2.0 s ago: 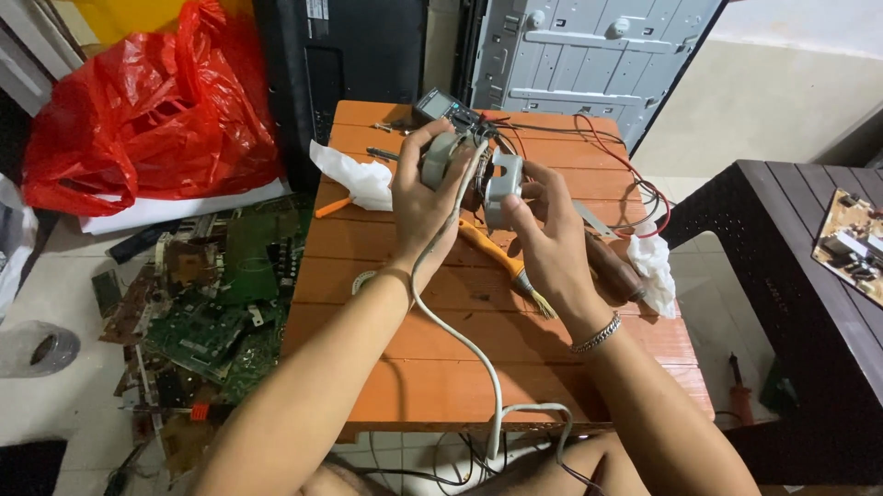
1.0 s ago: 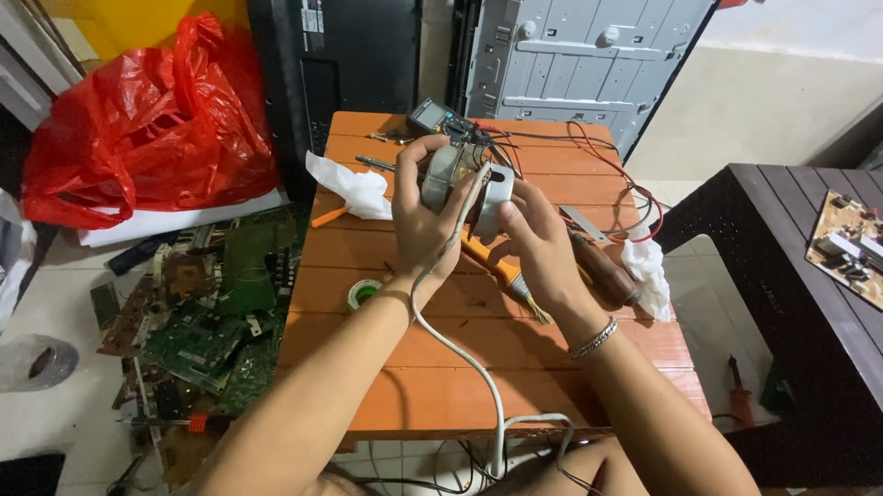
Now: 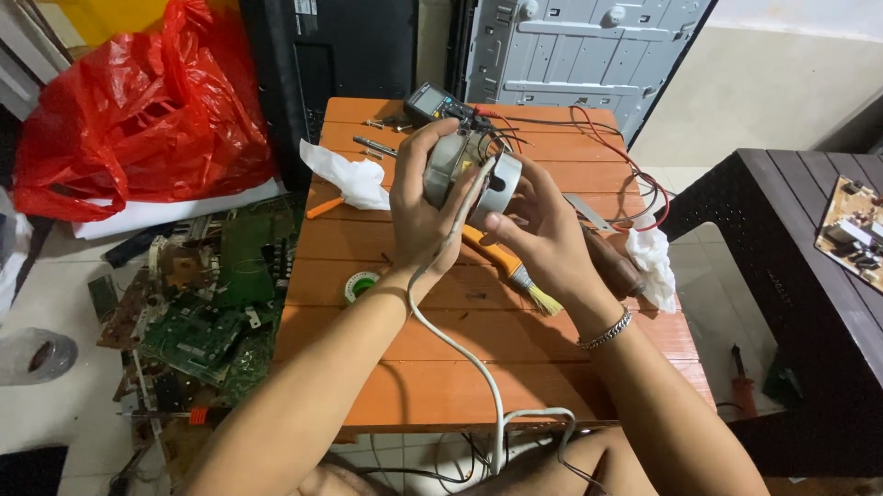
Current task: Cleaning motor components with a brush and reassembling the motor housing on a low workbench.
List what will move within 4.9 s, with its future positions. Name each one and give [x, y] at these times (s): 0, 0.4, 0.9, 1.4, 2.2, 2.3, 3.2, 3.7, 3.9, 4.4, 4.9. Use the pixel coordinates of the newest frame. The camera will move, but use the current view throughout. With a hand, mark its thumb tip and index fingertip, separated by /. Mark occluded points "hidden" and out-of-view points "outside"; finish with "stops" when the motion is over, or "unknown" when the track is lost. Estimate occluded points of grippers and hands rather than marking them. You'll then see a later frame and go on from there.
electric motor body with grey cable: [454, 168] [456, 170] [464, 178] [443, 185] [437, 180] [437, 180] [432, 189] [432, 186] [434, 188] [437, 191] [442, 200]
grey metal motor end cover: [497, 190] [501, 190] [512, 194] [481, 188] [496, 182] [497, 182] [471, 191] [471, 191] [473, 193] [477, 197] [453, 176]
left hand: [486, 166]/[459, 122] [493, 171]/[464, 120] [503, 194]/[475, 131] [463, 166]/[469, 138] [407, 141]/[426, 137] [412, 141]/[439, 137] [422, 143]/[453, 152] [430, 143]/[456, 155] [427, 145]/[452, 154] [437, 139]/[464, 146] [414, 129]/[428, 140]
right hand: [484, 221]/[507, 154] [489, 224]/[511, 151] [482, 235]/[517, 150] [455, 229]/[520, 142] [470, 213]/[518, 188] [471, 215]/[514, 189] [443, 222]/[511, 154] [450, 219]/[500, 150] [456, 223]/[497, 152] [465, 230]/[487, 149] [502, 207]/[562, 133]

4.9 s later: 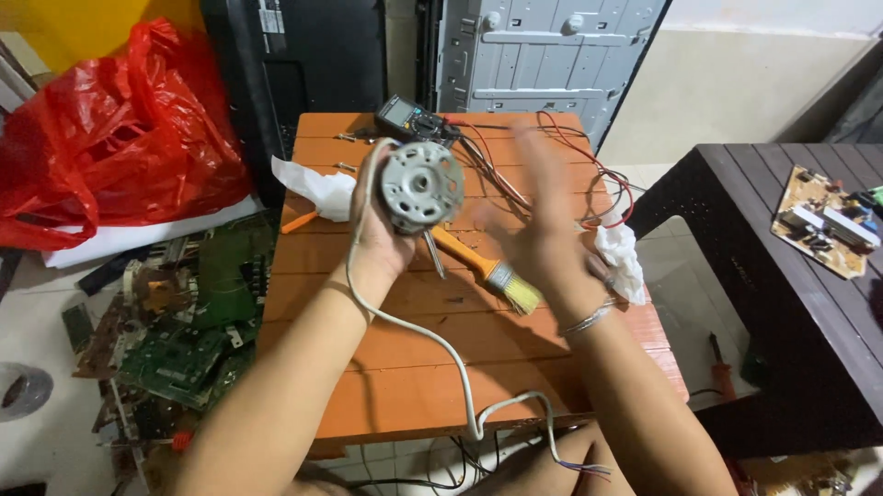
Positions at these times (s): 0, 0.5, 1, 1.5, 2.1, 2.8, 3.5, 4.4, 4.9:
electric motor body with grey cable: [411, 207] [389, 194] [322, 166] [284, 156] [302, 150] [321, 161] [327, 169] [333, 174] [372, 181]
grey metal motor end cover: [421, 183] [386, 168] [294, 147] [247, 142] [280, 132] [304, 139] [315, 144] [325, 147] [380, 171]
small orange-handled screwdriver: [298, 222] [298, 222] hidden hidden hidden [389, 258] [417, 222] [448, 172] [412, 198]
long white tissue piece: [317, 189] [317, 189] [317, 189] [340, 202] [342, 201] [361, 237] [388, 238] [421, 263] [403, 282]
left hand: [379, 139]/[394, 149] [340, 136]/[370, 134] [252, 134]/[300, 115] [201, 145]/[257, 101] [210, 134]/[255, 117] [238, 126]/[278, 117] [262, 123]/[294, 120] [286, 118]/[309, 121] [331, 126]/[348, 124]
right hand: [469, 210]/[516, 135] [562, 207]/[562, 205] [498, 236]/[501, 232] [364, 215]/[346, 212] [361, 243]/[337, 221] [396, 249]/[386, 241] [416, 222]/[420, 210] [462, 178]/[445, 165] [436, 203]/[427, 202]

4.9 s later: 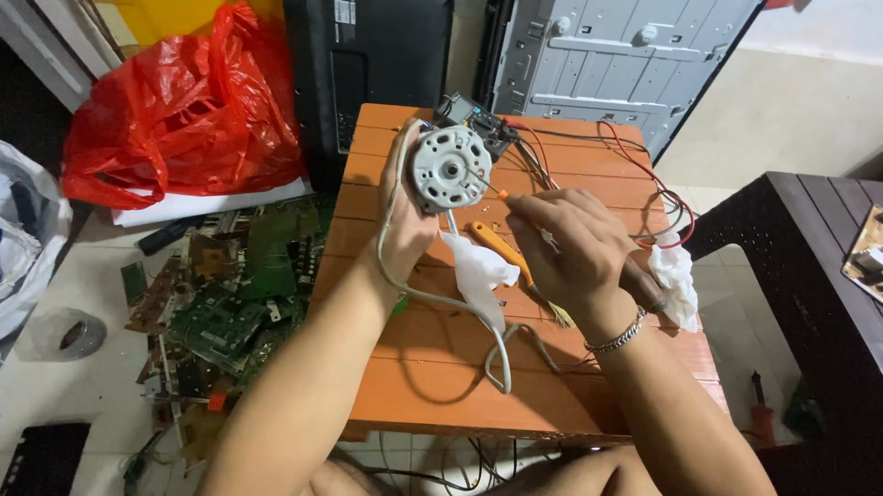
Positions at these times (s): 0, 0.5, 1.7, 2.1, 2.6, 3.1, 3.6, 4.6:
electric motor body with grey cable: [441, 176] [450, 184] [442, 187] [445, 187] [443, 188] [444, 186] [446, 183] [460, 184]
grey metal motor end cover: [451, 168] [463, 176] [471, 183] [475, 185] [476, 186] [479, 185] [481, 182] [508, 165]
small orange-handled screwdriver: [508, 197] [505, 203] [499, 152] [497, 152] [494, 151] [490, 145] [492, 143] [546, 122]
left hand: [412, 119]/[425, 119] [422, 133]/[431, 130] [438, 139]/[447, 131] [444, 139]/[452, 124] [440, 128]/[465, 140] [431, 128]/[454, 141] [439, 136]/[459, 144] [423, 124]/[460, 143]
right hand: [517, 205]/[510, 203] [519, 202]/[515, 204] [476, 202]/[495, 160] [469, 208]/[491, 158] [469, 218]/[493, 152] [467, 221]/[486, 151] [472, 217]/[494, 151] [495, 198]/[548, 121]

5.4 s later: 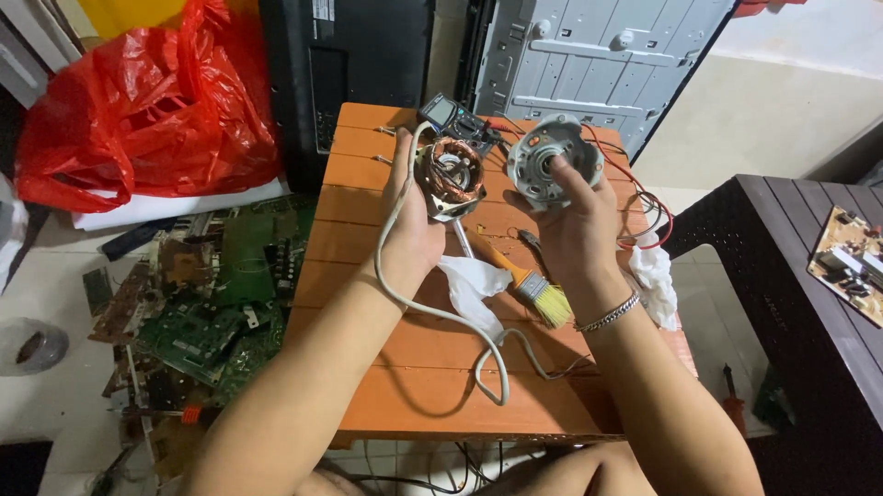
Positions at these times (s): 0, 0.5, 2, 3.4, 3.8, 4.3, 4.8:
electric motor body with grey cable: [450, 175] [452, 176] [454, 177] [445, 191] [440, 193] [441, 189] [448, 186]
grey metal motor end cover: [552, 163] [547, 164] [541, 175] [481, 182] [475, 193] [479, 189] [486, 184]
small orange-handled screwdriver: [529, 136] [527, 142] hidden [520, 134] [506, 142] [517, 132] [520, 127]
left hand: [397, 114]/[427, 126] [401, 117]/[432, 128] [403, 122]/[430, 138] [429, 138]/[462, 152] [439, 141]/[459, 153] [436, 113]/[478, 146] [442, 127]/[478, 139]
right hand: [562, 160]/[560, 145] [547, 165]/[557, 152] [536, 179]/[546, 152] [454, 218]/[517, 139] [444, 226]/[502, 151] [461, 223]/[517, 147] [462, 219]/[521, 140]

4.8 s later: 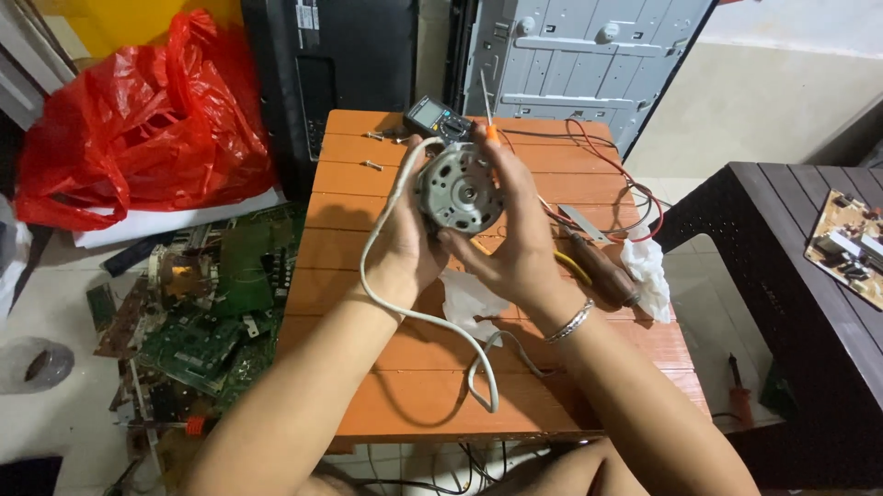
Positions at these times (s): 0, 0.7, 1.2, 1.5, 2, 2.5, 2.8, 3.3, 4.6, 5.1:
left hand: [417, 136]/[458, 144] [395, 136]/[434, 137] [385, 135]/[428, 142] [390, 135]/[426, 144] [428, 151]/[423, 138] [400, 146]/[427, 137] [400, 150]/[424, 139] [392, 148]/[415, 139] [397, 150]/[410, 140] [395, 157]/[408, 146]
right hand: [442, 225]/[492, 145] [426, 225]/[497, 144] [434, 224]/[502, 143] [434, 219]/[492, 142] [435, 221]/[496, 148] [430, 220]/[492, 147] [437, 216]/[484, 146] [434, 221]/[485, 144] [446, 199]/[492, 162] [445, 202]/[489, 165]

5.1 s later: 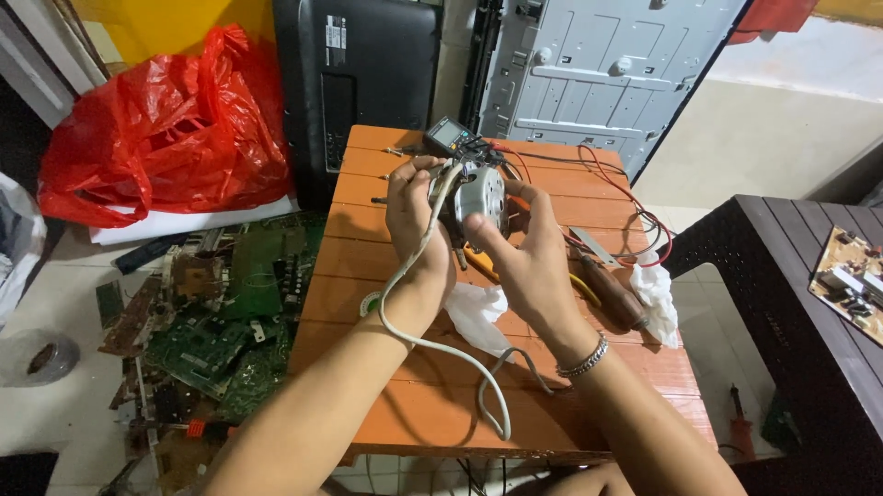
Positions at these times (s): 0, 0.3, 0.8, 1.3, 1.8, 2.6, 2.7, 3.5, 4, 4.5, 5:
electric motor body with grey cable: [441, 198] [445, 199] [446, 196] [450, 196] [466, 195] [447, 203] [447, 203] [455, 203] [454, 206] [462, 205] [458, 216]
grey metal motor end cover: [481, 201] [486, 202] [485, 200] [486, 205] [502, 204] [465, 201] [465, 200] [493, 208] [491, 213] [496, 208] [487, 221]
small orange-handled screwdriver: hidden [525, 199] [522, 180] [519, 158] [539, 161] [529, 226] [515, 224] [527, 172] [517, 158] [519, 152] [551, 170]
left hand: [425, 172]/[437, 163] [430, 169]/[444, 160] [431, 168]/[452, 156] [437, 168]/[453, 159] [458, 167]/[478, 153] [436, 158]/[446, 153] [434, 161]/[447, 157] [440, 147]/[477, 149] [449, 171]/[471, 164] [459, 165]/[482, 162] [461, 177]/[477, 180]
right hand: [472, 218]/[513, 185] [463, 229]/[520, 174] [456, 233]/[517, 175] [457, 240]/[513, 162] [461, 235]/[531, 160] [535, 229]/[534, 226] [522, 229]/[519, 226] [470, 231]/[542, 162] [459, 229]/[526, 160] [457, 227]/[528, 157] [517, 208]/[555, 152]

